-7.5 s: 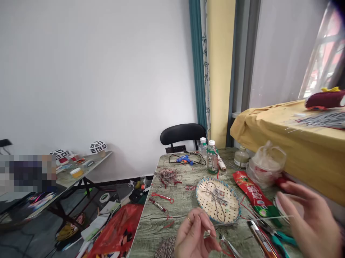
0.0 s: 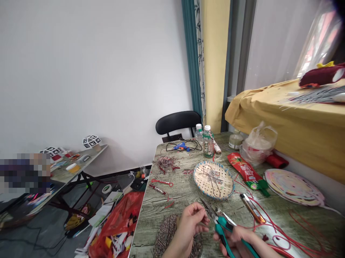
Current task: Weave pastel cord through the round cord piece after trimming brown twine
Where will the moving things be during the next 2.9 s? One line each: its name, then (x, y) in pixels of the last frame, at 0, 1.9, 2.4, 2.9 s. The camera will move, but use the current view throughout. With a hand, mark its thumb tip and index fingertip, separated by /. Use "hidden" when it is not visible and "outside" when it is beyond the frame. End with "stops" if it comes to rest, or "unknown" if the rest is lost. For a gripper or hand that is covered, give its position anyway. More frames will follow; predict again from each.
thin metal wire: (208, 213) (221, 246) (221, 248) (210, 241)
left hand: (210, 208)/(205, 216) (217, 230)/(218, 242) (216, 230)/(218, 246) (214, 221)/(211, 236)

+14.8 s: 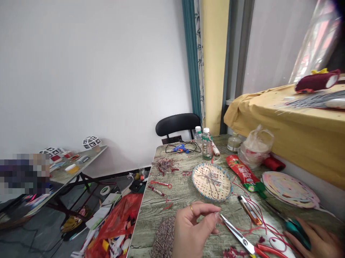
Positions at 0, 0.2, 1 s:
left hand: (222, 213)/(219, 211) (220, 219)/(219, 217) (215, 210)/(216, 207)

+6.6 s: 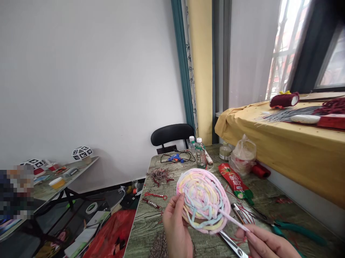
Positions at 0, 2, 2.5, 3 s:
round pastel cord piece: (203, 200) (206, 209) (201, 208) (194, 218)
left hand: (188, 193)/(184, 197) (187, 194)/(185, 198) (183, 195)/(183, 199) (197, 205)/(196, 210)

